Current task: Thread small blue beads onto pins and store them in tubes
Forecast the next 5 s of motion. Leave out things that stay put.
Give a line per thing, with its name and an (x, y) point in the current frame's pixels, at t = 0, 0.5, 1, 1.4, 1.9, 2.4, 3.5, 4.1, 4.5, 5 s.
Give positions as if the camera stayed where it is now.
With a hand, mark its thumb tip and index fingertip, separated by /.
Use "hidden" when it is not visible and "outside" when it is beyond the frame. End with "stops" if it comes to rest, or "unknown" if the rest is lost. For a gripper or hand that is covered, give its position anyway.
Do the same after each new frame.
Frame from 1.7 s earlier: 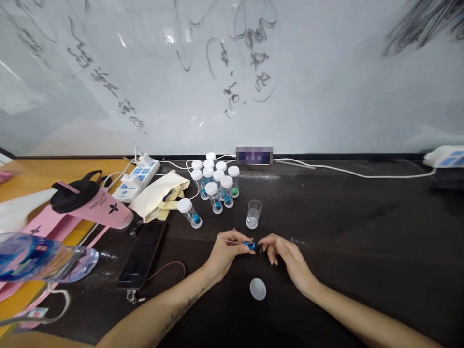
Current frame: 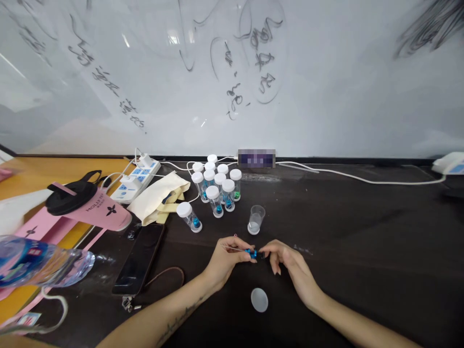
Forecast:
right hand: (283, 247)/(262, 252) (283, 248)/(262, 253) (282, 248)/(262, 254) (282, 247)/(261, 251) (283, 246)/(263, 242) (272, 253)/(266, 268) (263, 258)/(263, 266) (264, 260)/(263, 264) (263, 259)/(271, 272) (264, 259)/(271, 270)

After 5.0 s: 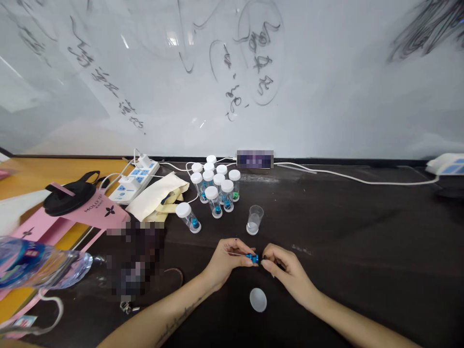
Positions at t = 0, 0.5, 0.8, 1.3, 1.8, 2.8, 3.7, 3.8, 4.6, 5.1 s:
right hand: (262, 259)/(270, 271) (261, 262)/(267, 267) (262, 262)/(265, 264) (261, 264)/(264, 262) (261, 264)/(262, 261) (272, 250)/(262, 259) (276, 251)/(258, 253) stops

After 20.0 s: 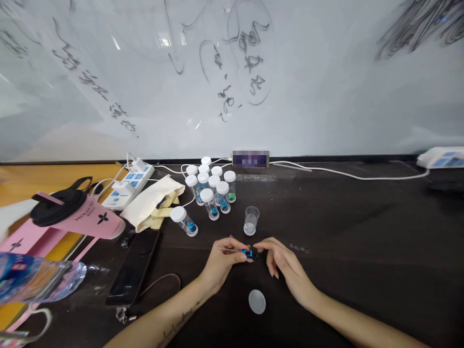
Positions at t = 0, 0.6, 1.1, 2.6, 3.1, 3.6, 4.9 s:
right hand: (274, 251)/(256, 249) (274, 250)/(255, 253) (276, 251)/(256, 251) (259, 261)/(257, 260) (258, 262)/(257, 264) (270, 250)/(256, 254) (272, 249)/(256, 250)

